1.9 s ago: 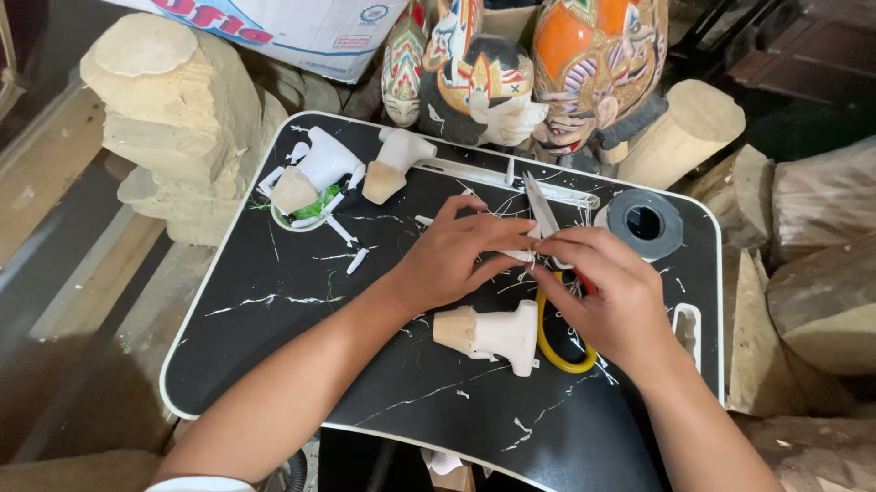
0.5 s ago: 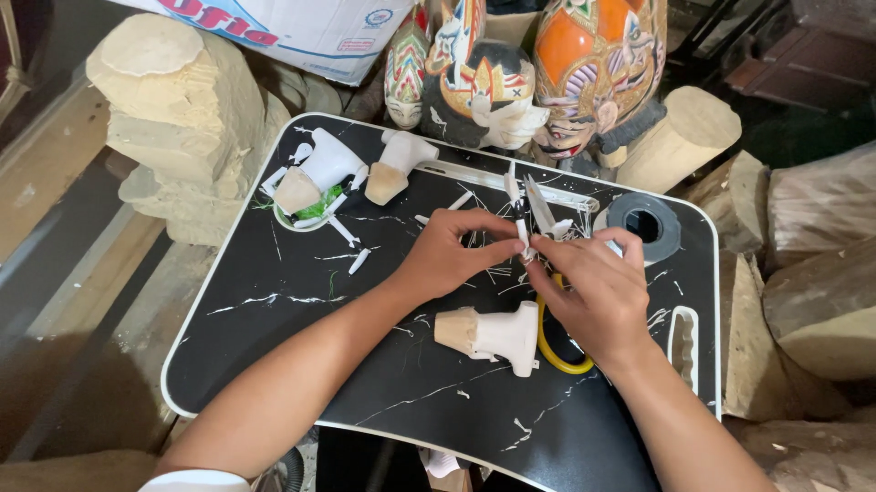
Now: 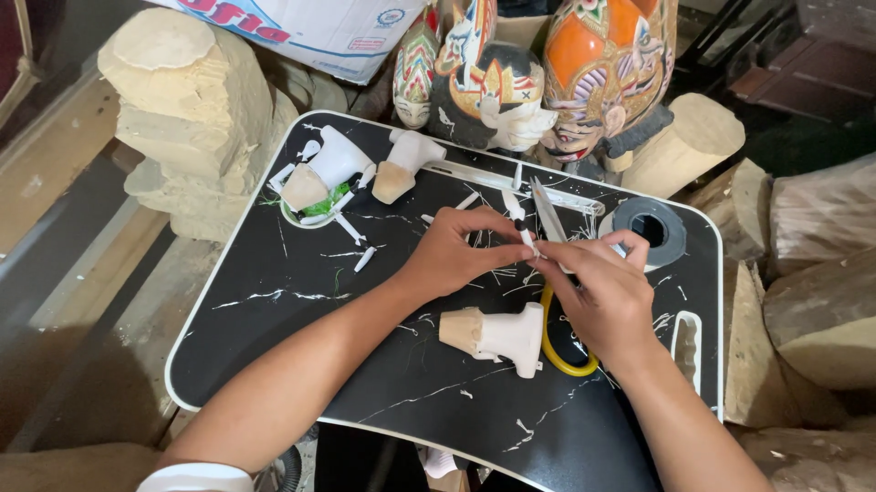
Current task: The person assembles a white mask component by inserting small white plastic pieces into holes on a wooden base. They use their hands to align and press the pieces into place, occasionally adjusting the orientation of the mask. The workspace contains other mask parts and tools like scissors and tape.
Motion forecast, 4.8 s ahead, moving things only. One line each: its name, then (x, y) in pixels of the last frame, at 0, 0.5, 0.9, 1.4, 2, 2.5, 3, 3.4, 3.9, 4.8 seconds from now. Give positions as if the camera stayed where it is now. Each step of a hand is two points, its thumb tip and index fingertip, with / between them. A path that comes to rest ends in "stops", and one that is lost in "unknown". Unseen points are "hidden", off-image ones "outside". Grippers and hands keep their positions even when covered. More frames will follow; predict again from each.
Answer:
white jointed puppet arm: (524, 232) (531, 242) (545, 244) (576, 236) (582, 223) (582, 222) (567, 234) (522, 267) (520, 268) (577, 231)
white puppet torso with wooden base: (494, 335) (494, 335) (494, 335) (494, 335) (507, 331) (506, 321) (514, 223) (509, 219) (514, 220) (524, 252)
left hand: (529, 256)/(526, 237) (531, 256)/(529, 241) (532, 256)/(536, 242) (528, 258)/(537, 235) (508, 359)/(527, 295) (502, 358)/(542, 287) (507, 227)/(512, 166) (500, 217)/(512, 166) (493, 216)/(517, 168) (518, 237)/(533, 200)
right hand: (536, 255)/(537, 247) (534, 258)/(545, 239) (538, 258)/(547, 246) (565, 252)/(574, 241) (568, 234)/(578, 223) (566, 234)/(576, 224) (553, 251)/(565, 239) (515, 289)/(527, 279) (522, 288)/(528, 278) (565, 249)/(576, 239)

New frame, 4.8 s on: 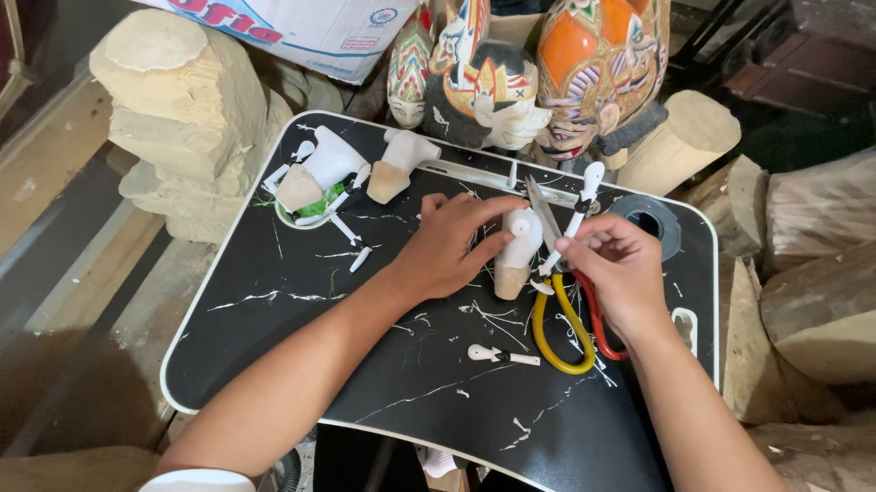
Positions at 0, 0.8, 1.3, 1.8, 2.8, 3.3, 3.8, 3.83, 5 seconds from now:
white jointed puppet arm: (571, 228) (558, 231) (551, 234) (553, 234) (551, 235) (557, 234) (546, 244) (545, 245) (509, 253)
left hand: (511, 236)/(526, 198) (497, 233)/(502, 211) (466, 262)/(474, 258) (398, 258)/(407, 258) (423, 273)/(434, 267) (491, 241)/(496, 227) (510, 236)/(516, 215) (511, 236)/(517, 215) (507, 242)/(507, 236)
right hand: (559, 247)/(570, 237) (547, 249)/(558, 239) (545, 249)/(557, 239) (546, 250)/(556, 239) (546, 253)/(554, 240) (550, 249)/(561, 238) (538, 266)/(543, 251) (536, 266)/(543, 251) (510, 277)/(512, 257)

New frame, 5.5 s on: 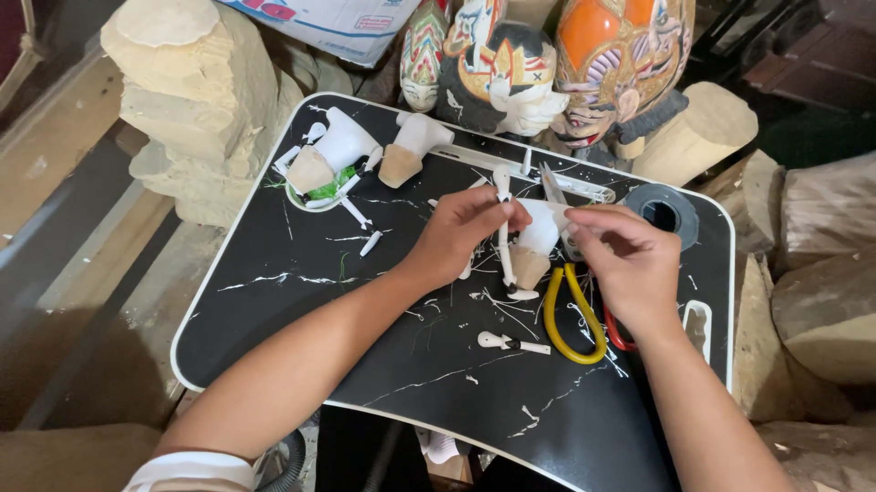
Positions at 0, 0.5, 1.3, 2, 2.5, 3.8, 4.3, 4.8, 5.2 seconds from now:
white jointed puppet arm: (504, 234) (481, 215) (476, 210) (479, 211) (469, 206) (475, 211) stops
left hand: (512, 205)/(520, 217) (530, 237)/(498, 217) (534, 238)/(494, 219) (534, 239)/(495, 225) (527, 226)/(487, 212) (531, 238)/(499, 220) (528, 224)/(496, 219) (528, 229)/(495, 222) (532, 233)/(496, 224)
right hand: (572, 230)/(569, 214) (562, 231)/(560, 227) (558, 235)/(552, 233) (566, 227)/(564, 221) (577, 218)/(577, 216) (552, 230)/(551, 231) (552, 231)/(549, 230) (542, 237)/(546, 231) (541, 238)/(542, 237)

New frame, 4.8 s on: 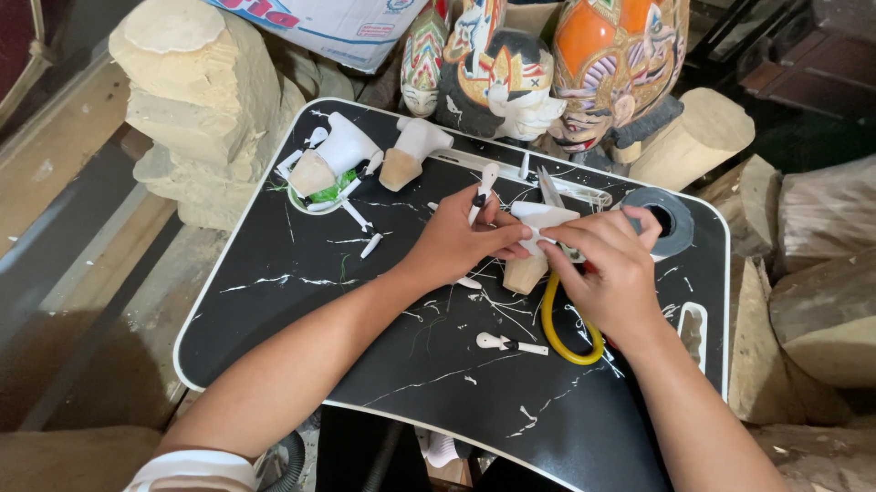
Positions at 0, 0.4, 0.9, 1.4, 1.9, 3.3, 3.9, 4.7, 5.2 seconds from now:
white jointed puppet arm: (474, 215) (476, 216) (493, 237) (521, 238) (530, 236) stops
left hand: (526, 232)/(494, 225) (530, 236)/(494, 227) (507, 209)/(523, 236) (518, 231)/(541, 211) (527, 249)/(546, 222) stops
right hand: (540, 240)/(543, 234) (539, 241)/(540, 240) (558, 230)/(559, 233) (567, 229)/(570, 235) (561, 232)/(566, 237) (561, 235)/(563, 243) stops

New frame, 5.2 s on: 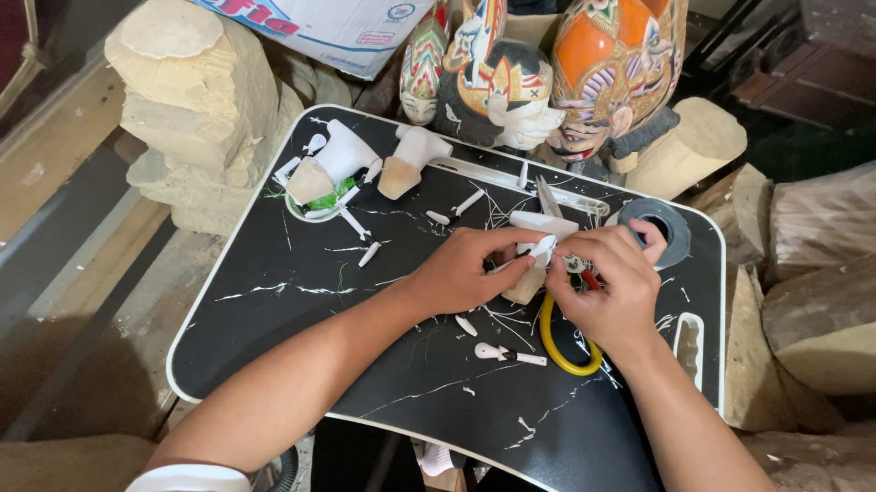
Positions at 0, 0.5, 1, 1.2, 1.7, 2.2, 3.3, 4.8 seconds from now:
white jointed puppet arm: (531, 249) (531, 248) (530, 248) (530, 247) (530, 245) (529, 241) (496, 250) (499, 265)
left hand: (526, 261)/(547, 233) (526, 259)/(547, 232) (525, 260)/(544, 234) (527, 261)/(546, 234) (526, 261)/(544, 234) (527, 256)/(550, 220) (511, 233)/(535, 202) (516, 249)/(549, 229)
right hand: (556, 248)/(557, 256) (555, 249)/(557, 253) (556, 246)/(558, 253) (558, 248)/(558, 253) (552, 247)/(555, 252) (555, 242)/(557, 234) (558, 249)/(554, 238) (546, 252)/(544, 244)

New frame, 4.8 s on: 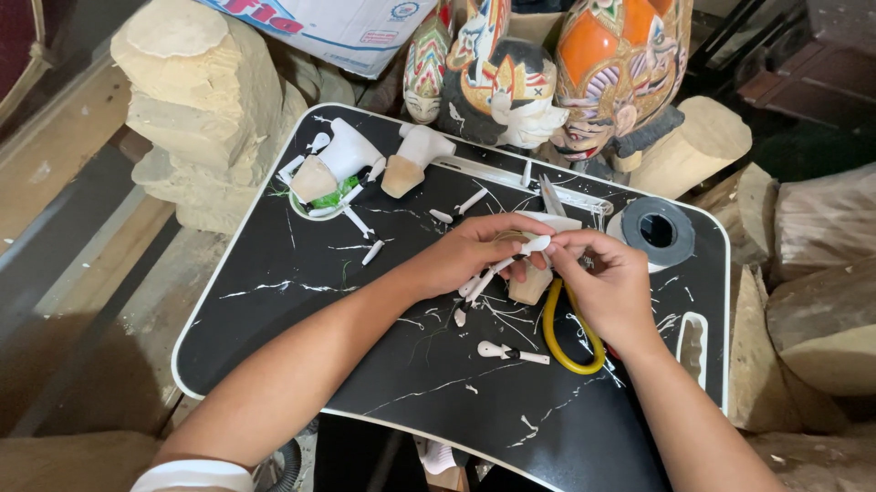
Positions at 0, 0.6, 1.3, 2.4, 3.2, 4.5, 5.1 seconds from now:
white jointed puppet arm: (502, 264) (503, 262) (492, 262) (488, 264) (516, 238) (524, 239) (527, 241)
white puppet torso with wooden base: (537, 261) (537, 261) (537, 261) (563, 279) (554, 281) (548, 289) (551, 299)
left hand: (520, 247)/(553, 227) (518, 255)/(550, 230) (521, 237)/(536, 220) (525, 245)/(535, 231) (522, 237)/(543, 209) (521, 241)/(549, 217) (525, 244)/(551, 216)
right hand: (550, 251)/(548, 243) (557, 249)/(555, 246) (576, 252)/(583, 197) (562, 253)/(572, 232) (558, 249)/(562, 225) (547, 259)/(551, 236) (542, 258)/(540, 248)

